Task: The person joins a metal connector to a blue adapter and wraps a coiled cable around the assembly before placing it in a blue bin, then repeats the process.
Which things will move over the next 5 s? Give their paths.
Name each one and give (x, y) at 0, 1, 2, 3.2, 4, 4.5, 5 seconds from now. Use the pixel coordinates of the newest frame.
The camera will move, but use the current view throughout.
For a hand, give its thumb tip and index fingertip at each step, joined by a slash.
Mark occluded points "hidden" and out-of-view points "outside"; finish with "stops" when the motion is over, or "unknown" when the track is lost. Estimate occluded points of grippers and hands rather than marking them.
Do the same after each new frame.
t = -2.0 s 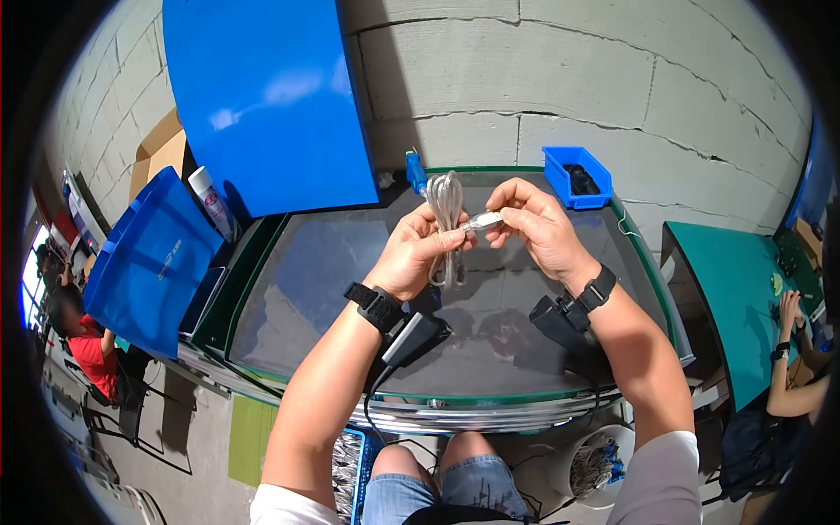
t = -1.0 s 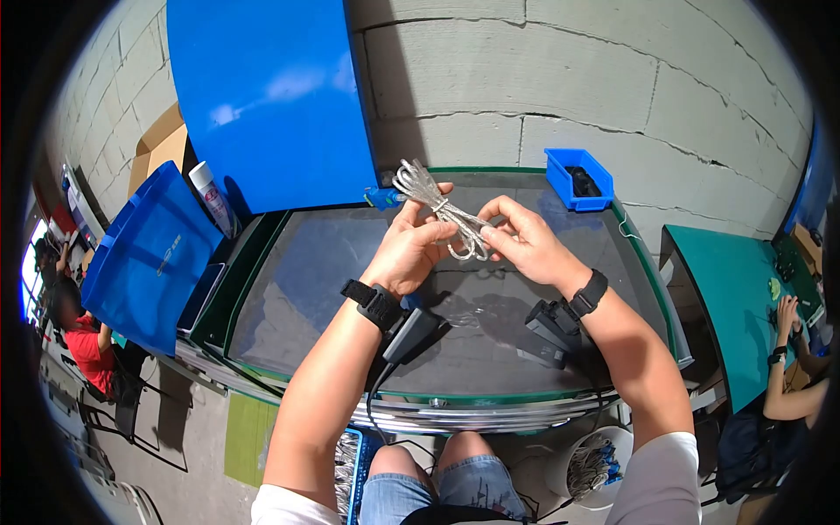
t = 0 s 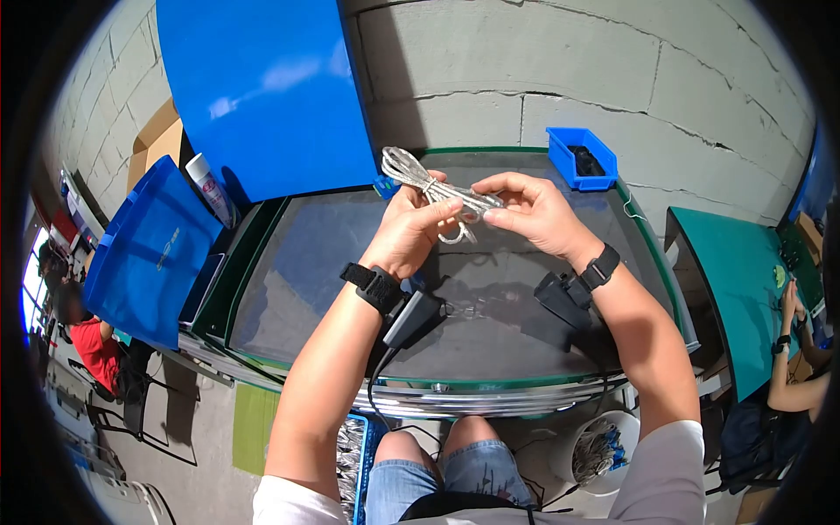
coiled silver cable with blue adapter: (432, 192) (423, 198) (570, 227) (607, 450) hidden hidden hidden
coiled silver cable with blue adapter: hidden hidden hidden hidden hidden (281, 433) (371, 406)
left hand: (457, 201)/(444, 179) (457, 201)/(442, 188) (513, 307)/(502, 267) (290, 429)/(289, 426) (362, 480)/(362, 481) (294, 438)/(289, 440) (375, 441)/(367, 446)
right hand: (488, 215)/(474, 193) (482, 227)/(481, 221) (557, 244)/(537, 218) (611, 452)/(610, 456) (561, 455)/(559, 450) (484, 451)/(480, 445) (357, 467)/(361, 379)

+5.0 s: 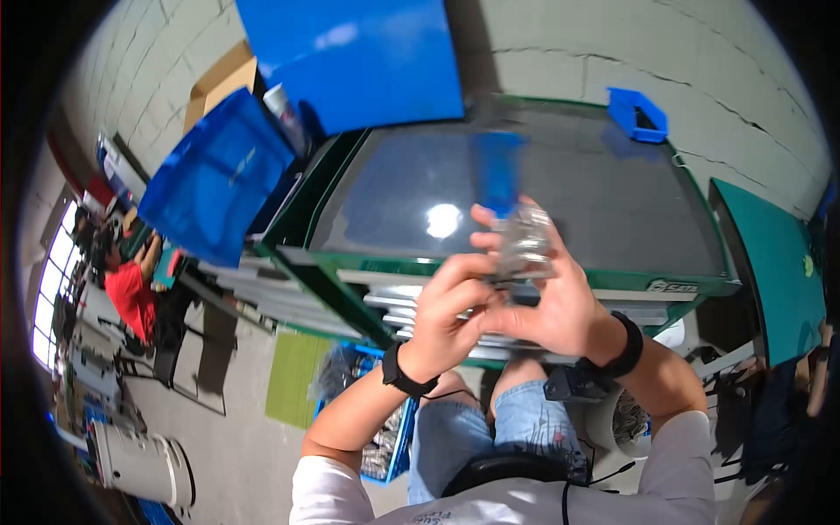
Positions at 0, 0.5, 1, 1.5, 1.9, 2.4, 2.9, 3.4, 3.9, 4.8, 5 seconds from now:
coiled silver cable with blue adapter: (516, 226) (589, 124) (569, 138) (585, 130) (582, 137) (582, 132) (575, 126) (575, 131) (583, 123) (579, 137) (576, 136)
metal connector with green terminal block: hidden (549, 109) (545, 131) (571, 127) (572, 139) (572, 122) (560, 109) (559, 114) (555, 117) (553, 127) (549, 129)
left hand: (490, 299)/(485, 300) (550, 98)/(546, 96) (544, 124)/(547, 119) (560, 130)/(564, 109) (563, 133)/(567, 118) (561, 125)/(561, 107) (552, 115)/(544, 112) (554, 114)/(542, 119) (551, 109)/(547, 106) (559, 130)/(551, 119) (553, 125)/(545, 119)
right hand: (488, 303)/(506, 203) (615, 142)/(592, 113) (573, 163)/(563, 120) (579, 142)/(570, 121) (576, 145)/(563, 124) (576, 139)/(566, 115) (581, 128)/(568, 130) (580, 132)/(574, 143) (580, 135)/(579, 117) (577, 146)/(571, 124) (573, 147)/(568, 126)

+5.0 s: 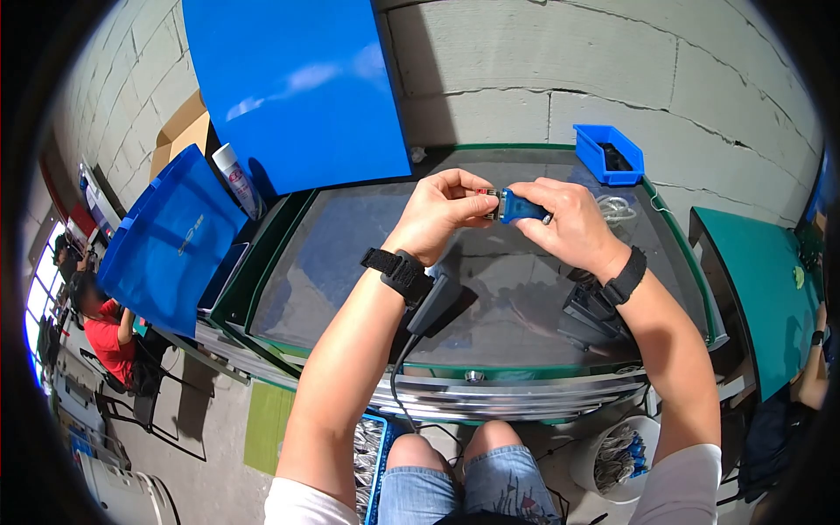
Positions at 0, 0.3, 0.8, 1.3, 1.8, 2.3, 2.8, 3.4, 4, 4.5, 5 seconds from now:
coiled silver cable with blue adapter: (526, 207) (560, 186) (533, 204) (532, 208) (532, 208) (534, 204) (526, 208) (518, 204) (546, 201) (542, 205) (522, 211)
metal connector with green terminal block: (491, 202) (444, 178) (492, 195) (496, 206) (495, 203) (493, 197) (493, 204) (481, 194) (458, 169) (454, 162) (440, 158)
left hand: (495, 198)/(488, 189) (447, 168)/(449, 166) (482, 191)/(489, 171) (485, 197)/(490, 175) (486, 195)/(491, 174) (489, 196)/(484, 178) (494, 201)/(485, 187) (498, 197)/(494, 187) (472, 174)/(474, 155) (466, 176)/(474, 145) (477, 178)/(480, 160)
right hand: (522, 221)/(517, 194) (554, 198)/(551, 172) (533, 218)/(519, 187) (528, 221)/(517, 190) (528, 221)/(518, 190) (530, 218)/(520, 187) (524, 223)/(516, 192) (506, 229)/(505, 188) (539, 192)/(536, 184) (541, 186)/(534, 183) (523, 189)/(509, 184)

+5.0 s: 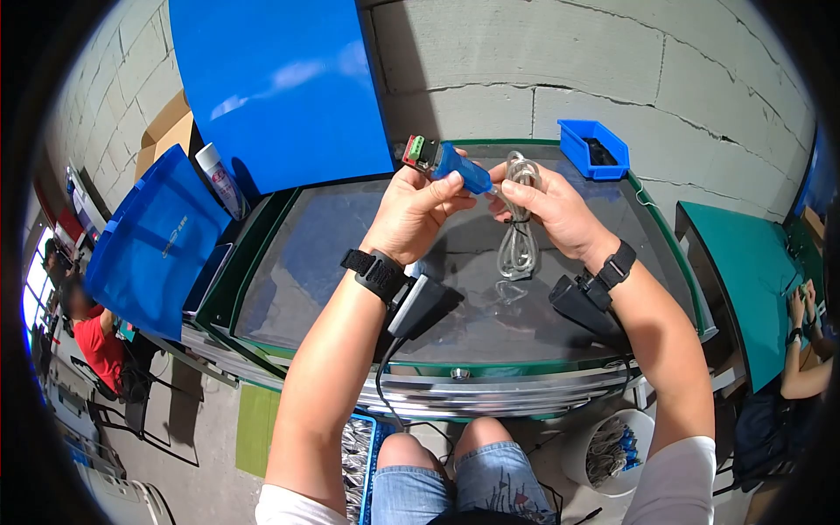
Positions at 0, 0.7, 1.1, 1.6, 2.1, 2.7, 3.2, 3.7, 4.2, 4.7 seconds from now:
coiled silver cable with blue adapter: (505, 205) (496, 206) (491, 204) (494, 208) (496, 207) (493, 209) (494, 208) (494, 208) (490, 212) (489, 213)
metal connector with green terminal block: (421, 152) (420, 132) (410, 140) (403, 151) stops
left hand: (458, 172)/(462, 154) (484, 189)/(482, 175) (477, 187)/(470, 181) (484, 202)/(483, 173) (484, 203)/(483, 173) (481, 198)/(472, 181) (480, 203)/(471, 179) (479, 202)/(470, 181) (477, 208)/(475, 179) (468, 212)/(468, 185)
right hand: (506, 183)/(492, 179) (499, 186)/(489, 167) (500, 186)/(496, 160) (503, 193)/(497, 165) (515, 190)/(498, 159) (517, 192)/(491, 169) (517, 197)/(517, 177) (515, 191)/(521, 188) (510, 186)/(497, 167) (514, 188)/(500, 174)

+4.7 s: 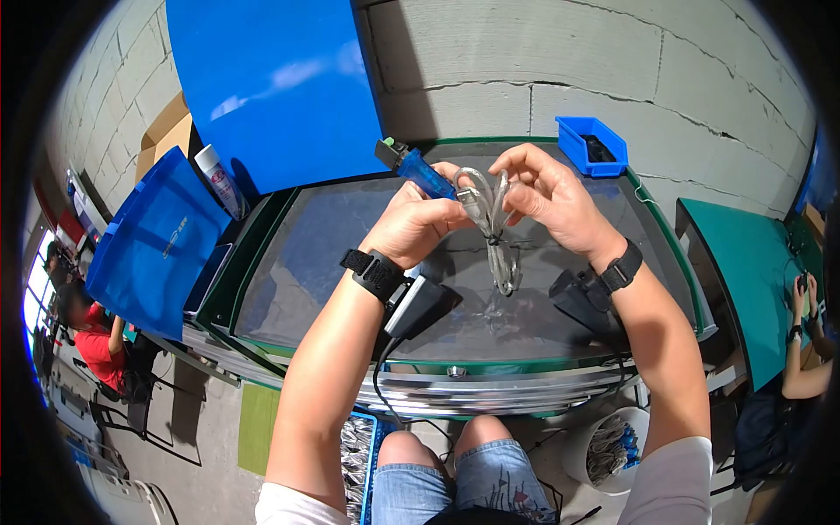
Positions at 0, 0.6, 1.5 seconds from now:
left hand: (462, 210)/(461, 183) (464, 207)/(461, 183) (478, 196)/(477, 177)
right hand: (507, 186)/(493, 172) (526, 188)/(495, 173) (484, 204)/(475, 166)

